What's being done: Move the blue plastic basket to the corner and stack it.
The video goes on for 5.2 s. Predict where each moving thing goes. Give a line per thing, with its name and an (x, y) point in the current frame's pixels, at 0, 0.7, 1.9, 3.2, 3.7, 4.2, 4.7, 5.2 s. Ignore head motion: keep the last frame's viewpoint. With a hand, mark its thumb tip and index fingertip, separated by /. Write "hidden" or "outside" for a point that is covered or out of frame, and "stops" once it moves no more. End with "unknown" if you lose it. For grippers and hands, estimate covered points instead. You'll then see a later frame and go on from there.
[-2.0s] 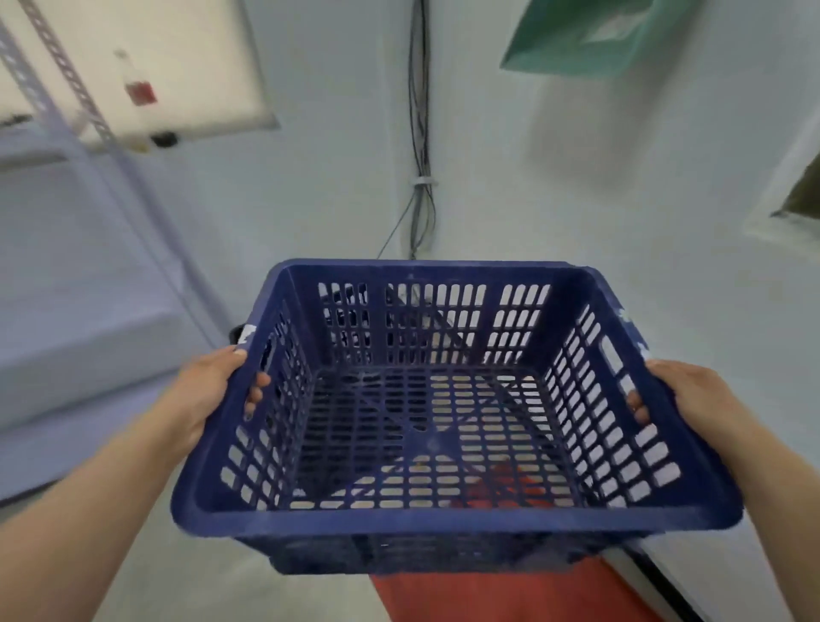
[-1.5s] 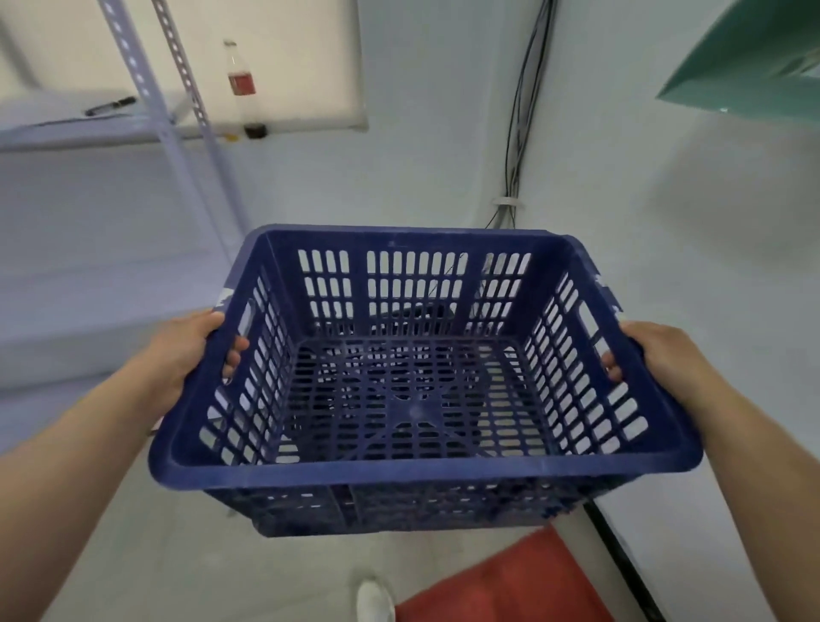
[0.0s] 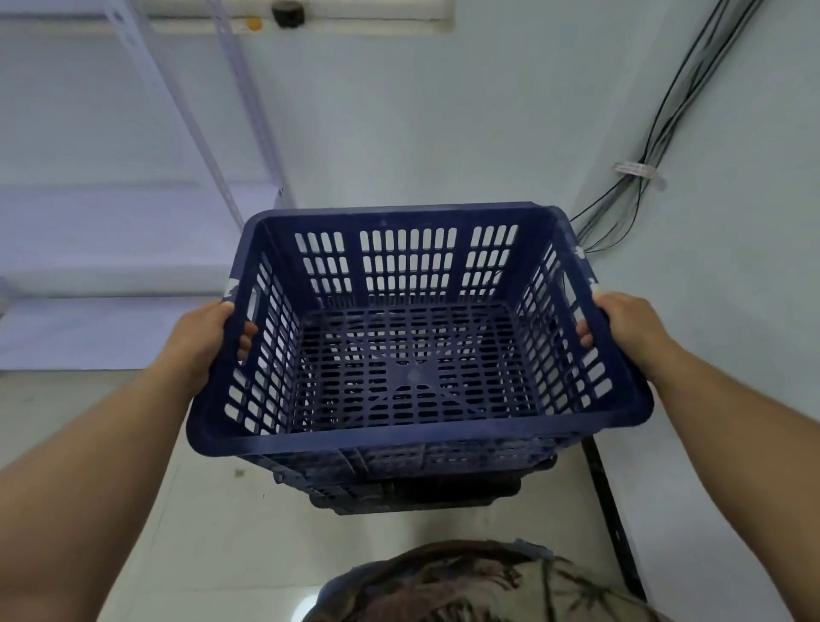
left hand: (231, 303)/(253, 312) (241, 305)/(260, 311) (239, 299)/(255, 307) (236, 308)/(253, 315) (233, 308)/(232, 309) (232, 329)/(233, 311) (247, 349)/(225, 329) (238, 352)/(232, 329)
right hand: (596, 297)/(578, 316) (587, 300)/(571, 320) (586, 303)/(568, 322) (586, 304)/(571, 324) (586, 299)/(586, 315) (586, 328)/(592, 317) (582, 332)/(597, 318) (584, 333)/(590, 329)

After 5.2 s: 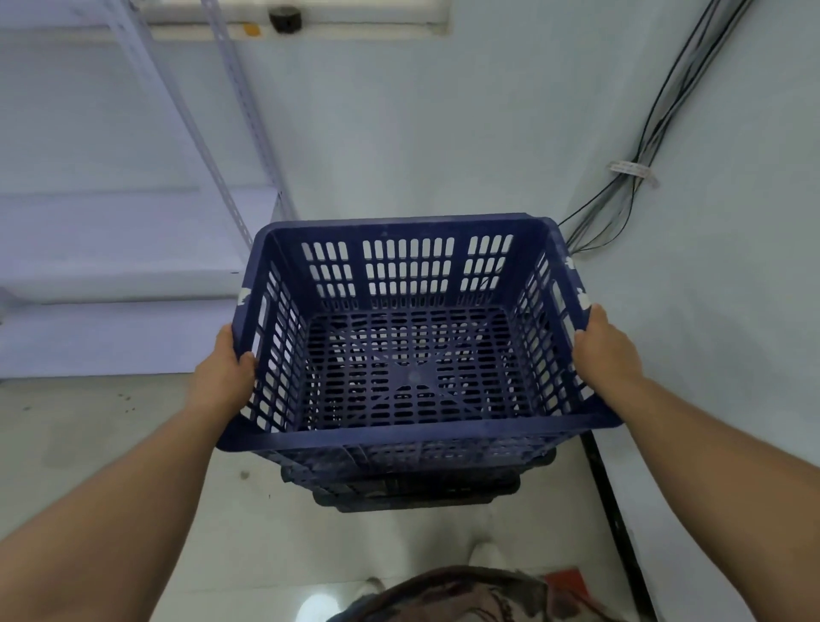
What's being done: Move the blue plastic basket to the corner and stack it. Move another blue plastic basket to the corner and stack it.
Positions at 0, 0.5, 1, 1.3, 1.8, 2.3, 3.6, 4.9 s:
blue plastic basket with white handle marks: (415, 344) (407, 347) (385, 349) (385, 349) (385, 349) hidden hidden hidden
left hand: (249, 354)/(241, 332) (283, 317)/(251, 277) (421, 375)/(423, 344) (539, 578)/(553, 560) unknown
right hand: (583, 329)/(588, 325) (547, 332)/(576, 289) (617, 435)/(646, 405) outside unknown

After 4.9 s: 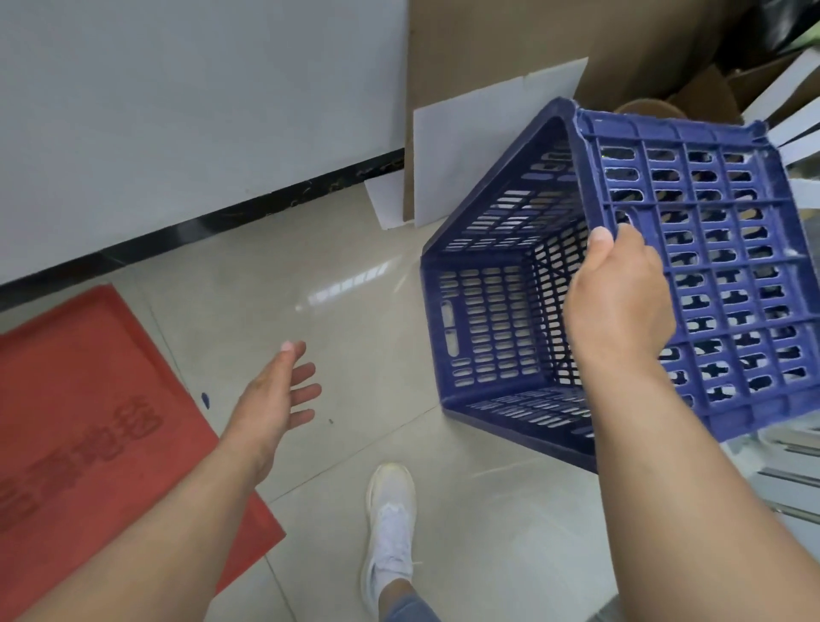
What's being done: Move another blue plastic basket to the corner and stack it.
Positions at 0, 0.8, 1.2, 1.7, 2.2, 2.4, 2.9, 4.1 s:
blue plastic basket with scuffed base: (615, 289) (258, 380) outside outside outside outside outside hidden
left hand: (283, 342)/(303, 339) outside outside outside outside outside outside unknown
right hand: (611, 225)/(627, 224) (432, 246)/(401, 300) (144, 365)/(142, 391) outside (0, 427)/(21, 455) (2, 433)/(31, 459) outside unknown

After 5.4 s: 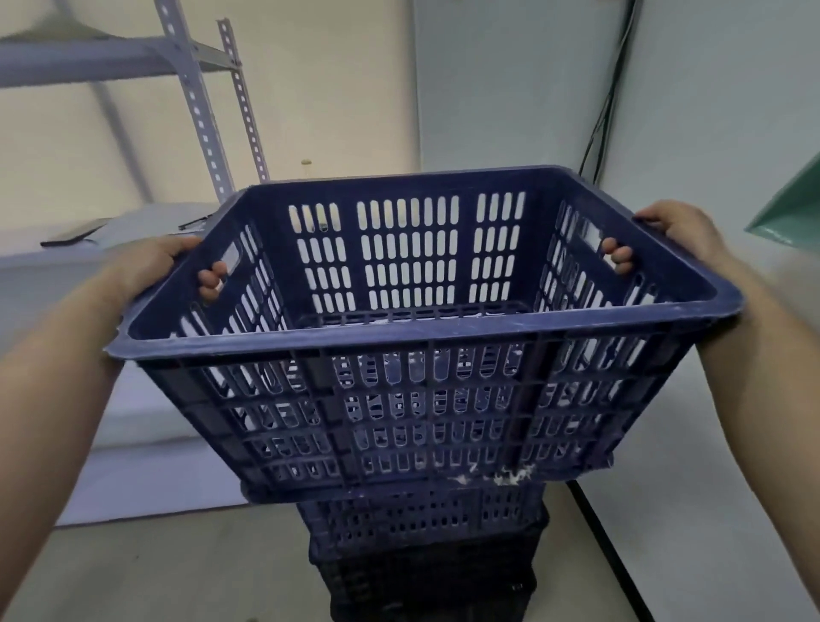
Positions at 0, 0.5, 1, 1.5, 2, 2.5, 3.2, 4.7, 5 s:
blue plastic basket with scuffed base: hidden hidden (417, 337) (414, 336) (410, 343) (407, 345) (401, 339) (419, 333) (412, 335)

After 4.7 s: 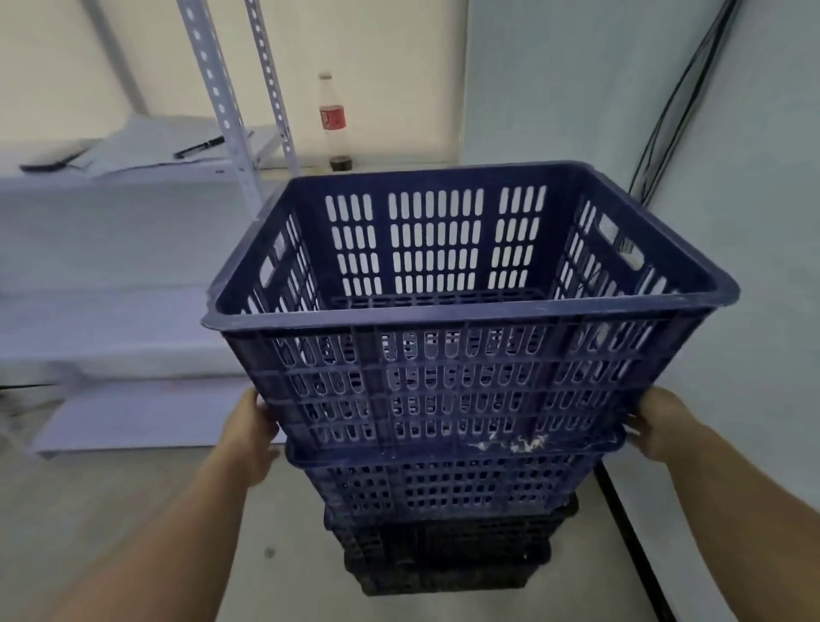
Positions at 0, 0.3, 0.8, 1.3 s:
blue plastic basket with scuffed base: (455, 308) (446, 310) (447, 325) (444, 322)
left hand: (268, 377)/(297, 385) (280, 377)/(309, 384) (194, 254)/(211, 261) (253, 253)/(258, 234)
right hand: (626, 388)/(613, 388) (621, 387)/(600, 387) (718, 253)/(685, 273) (650, 243)/(638, 215)

